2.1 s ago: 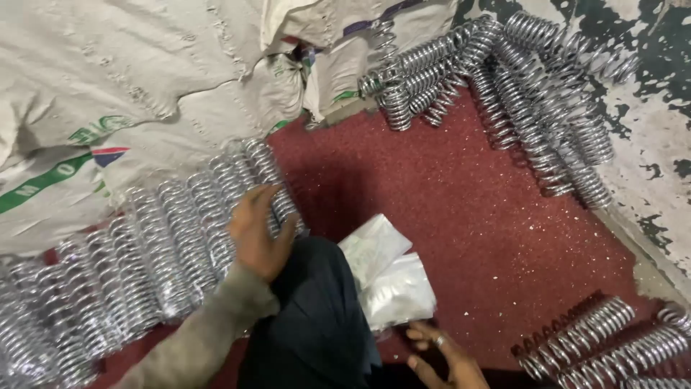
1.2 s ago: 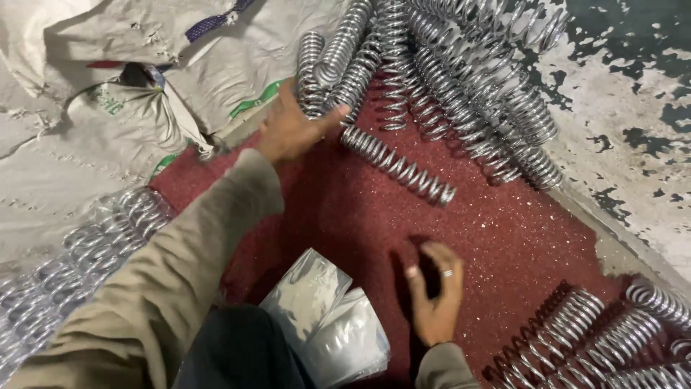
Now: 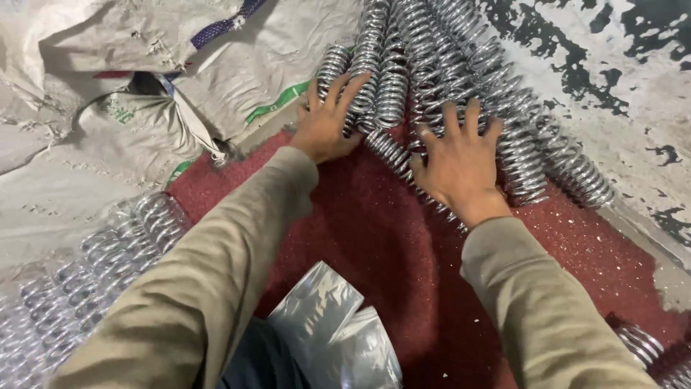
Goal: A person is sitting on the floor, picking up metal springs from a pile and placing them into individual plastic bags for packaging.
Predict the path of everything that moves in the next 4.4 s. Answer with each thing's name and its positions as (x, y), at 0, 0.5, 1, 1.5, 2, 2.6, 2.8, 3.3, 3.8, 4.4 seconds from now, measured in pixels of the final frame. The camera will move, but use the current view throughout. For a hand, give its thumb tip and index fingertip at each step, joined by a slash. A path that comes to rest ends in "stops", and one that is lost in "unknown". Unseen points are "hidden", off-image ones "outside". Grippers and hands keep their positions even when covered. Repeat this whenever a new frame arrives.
chrome coil spring: hidden hidden (431, 127) (429, 225) outside outside outside outside outside outside
chrome coil spring: (416, 178) (417, 178) (420, 224) (393, 298) stops
chrome coil spring: hidden hidden (457, 95) (464, 209) (460, 239) stops
chrome coil spring: (329, 81) (322, 90) (318, 139) (303, 193) (281, 205) stops
chrome coil spring: hidden hidden (347, 129) (332, 185) (307, 204) stops
chrome coil spring: (367, 54) (369, 61) (368, 97) (353, 163) (338, 164) stops
chrome coil spring: (393, 73) (393, 73) (397, 109) (386, 178) stops
clear plastic bag: hidden hidden hidden hidden (328, 290) (313, 294) outside outside outside outside
left hand: (360, 136)/(367, 74) (369, 123)/(371, 66) (360, 161)/(379, 117) (333, 225)/(368, 183) (328, 296)/(306, 259) (297, 257)/(299, 247) outside outside outside outside
right hand: (411, 157)/(425, 128) (436, 151)/(417, 118) (453, 184)/(433, 181) (481, 325)/(441, 288) outside outside outside outside outside outside

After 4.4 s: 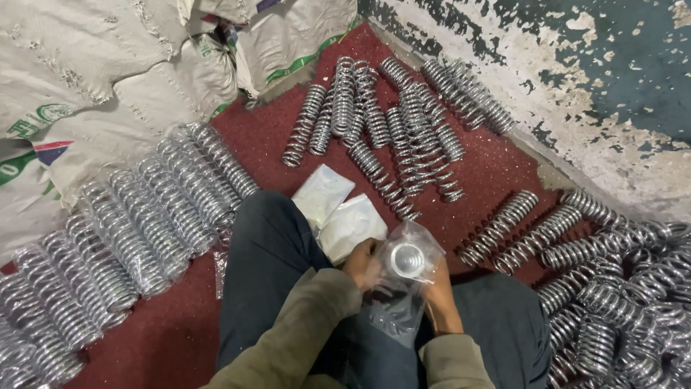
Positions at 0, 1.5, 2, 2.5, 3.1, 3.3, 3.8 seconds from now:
chrome coil spring: (404, 260) (405, 260) (405, 263) (412, 260) (83, 212) (92, 247) (108, 253)
chrome coil spring: (383, 182) (383, 182) (383, 182) (383, 182) (382, 183) (381, 175) (405, 234)
clear plastic bag: (402, 281) (390, 336) (403, 258) (415, 256) (82, 212) (92, 247) (108, 253)
left hand: (399, 255)/(396, 258) (381, 257)/(374, 281) (377, 236)/(374, 257) (406, 289)/(396, 247) (116, 232)/(76, 237) (122, 260)/(78, 249) (288, 239)/(281, 218)
right hand: (412, 265)/(412, 254) (433, 299)/(431, 305) (412, 254)/(411, 260) (417, 261)/(419, 267) (397, 238)/(397, 216) (398, 237)/(394, 214) (403, 234)/(420, 220)

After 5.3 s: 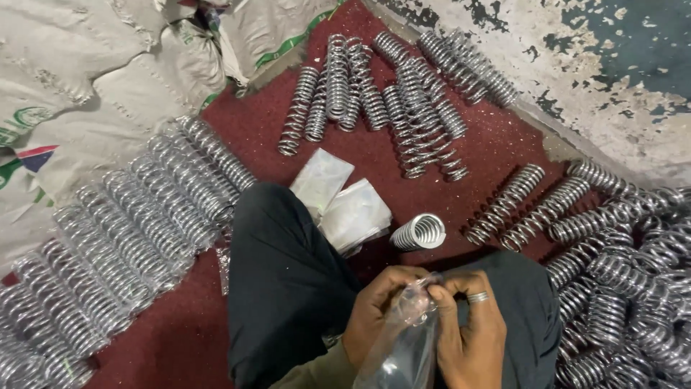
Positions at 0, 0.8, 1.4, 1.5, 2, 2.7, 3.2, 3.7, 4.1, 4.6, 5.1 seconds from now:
chrome coil spring: (419, 232) (427, 227) (416, 238) (416, 243) (406, 260) (308, 258) (69, 268) (75, 279) stops
chrome coil spring: (505, 204) (505, 204) (505, 204) (505, 204) (505, 204) (505, 204) (508, 202) (460, 223) (441, 235) stops
clear plastic bag: (402, 340) (501, 243) (416, 232) (418, 241) (405, 258) (310, 257) (69, 268) (75, 279) stops
clear plastic bag: hidden (377, 354) (377, 354) (377, 354) (377, 354) (377, 354) (377, 354) (365, 333) (376, 284) (417, 372) (404, 296)
left hand: (424, 300)/(425, 288) (415, 209)/(415, 218) (387, 246)/(396, 224) (407, 256)/(403, 225) (406, 282)/(397, 237) (326, 267)/(320, 245) (89, 265)/(52, 261) (371, 265)/(363, 275) (316, 233)/(304, 253) (437, 320)/(438, 305) (404, 242)/(408, 259)
right hand: (439, 286)/(442, 300) (446, 211)/(435, 214) (426, 257)/(428, 231) (416, 264)/(422, 238) (420, 247)/(411, 239) (333, 319)/(333, 255) (466, 244)/(490, 226) (464, 189)/(470, 206) (410, 306)/(436, 231) (447, 309)/(449, 310) (444, 276)/(436, 285)

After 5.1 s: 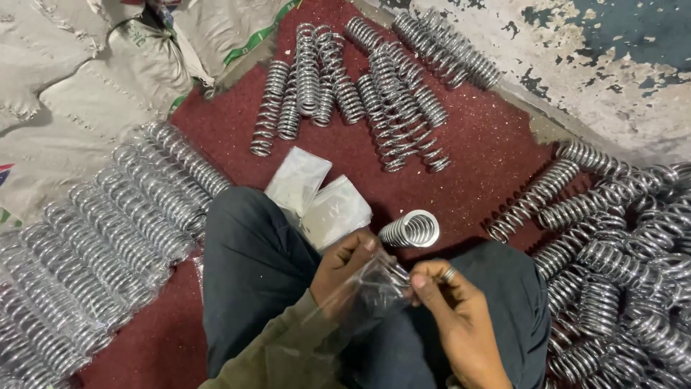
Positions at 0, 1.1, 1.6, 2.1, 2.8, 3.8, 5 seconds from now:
chrome coil spring: (410, 230) (410, 217) (413, 229) (372, 236) (352, 261) hidden hidden
chrome coil spring: (401, 108) (401, 108) (401, 108) (401, 108) (401, 108) (421, 120) (382, 254)
clear plastic bag: (356, 308) (399, 248) (418, 228) (364, 241) (338, 266) hidden hidden
left hand: (373, 242)/(379, 259) (384, 216)/(382, 221) (381, 244)/(391, 213) (383, 294)/(362, 237) (364, 251)/(368, 239) (288, 194)/(279, 182) (362, 294)/(376, 293)
right hand: (417, 275)/(410, 285) (411, 209)/(410, 216) (418, 247)/(417, 227) (395, 260)/(386, 248) (357, 296)/(355, 271) (417, 110)/(448, 107) (407, 283)/(402, 284)

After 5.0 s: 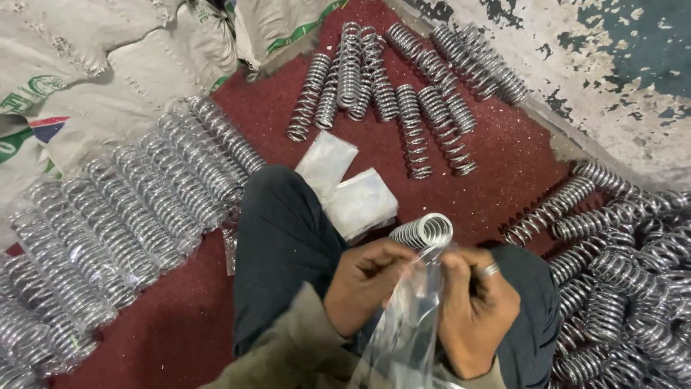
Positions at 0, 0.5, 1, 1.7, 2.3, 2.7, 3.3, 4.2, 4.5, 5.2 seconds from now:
chrome coil spring: (422, 232) (422, 232) (425, 239) (410, 228) (425, 260) (390, 241) (12, 290) hidden hidden hidden
chrome coil spring: (413, 132) (413, 132) (413, 132) (413, 132) (413, 132) (413, 132) (413, 132) (446, 209) (455, 213) (455, 213)
clear plastic bag: (405, 324) (365, 314) (416, 246) (408, 228) (425, 260) (393, 241) (12, 291) hidden hidden hidden
clear plastic bag: hidden hidden (377, 350) (377, 350) (377, 350) (377, 350) (377, 350) (394, 311) (396, 210) (434, 316)
left hand: (408, 264)/(419, 265) (398, 238)/(400, 254) (402, 220)/(396, 230) (409, 250)/(391, 226) (430, 253)/(430, 249) (367, 258)/(361, 248) (63, 284)/(33, 262) (410, 259)/(405, 265) (367, 158)/(363, 163) (458, 278)/(456, 281)
right hand: (453, 256)/(444, 259) (431, 272)/(427, 281) (416, 237)/(419, 233) (409, 262)/(408, 242) (411, 263)/(412, 257) (414, 275)/(400, 234) (432, 185)/(438, 163) (445, 176)/(464, 163) (421, 292)/(424, 289) (499, 284)/(498, 291)

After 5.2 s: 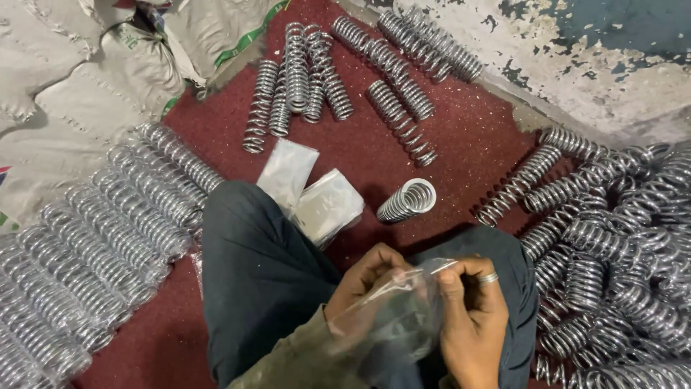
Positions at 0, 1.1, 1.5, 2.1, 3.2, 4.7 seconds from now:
chrome coil spring: (408, 201) (407, 207) (409, 210) (385, 176) outside hidden
chrome coil spring: (402, 123) (402, 123) (402, 123) (402, 123) (397, 125) (369, 226)
clear plastic bag: (389, 313) (402, 232) (402, 214) (384, 176) outside hidden
left hand: (403, 272)/(405, 275) (384, 188)/(387, 202) (381, 200)/(374, 205) (402, 233)/(380, 205) (23, 318)/(0, 300) (338, 309)/(346, 328)
right hand: (447, 271)/(449, 278) (416, 189)/(407, 197) (398, 203)/(397, 192) (380, 258)/(404, 213) (415, 176)/(421, 148) (391, 260)/(387, 273)

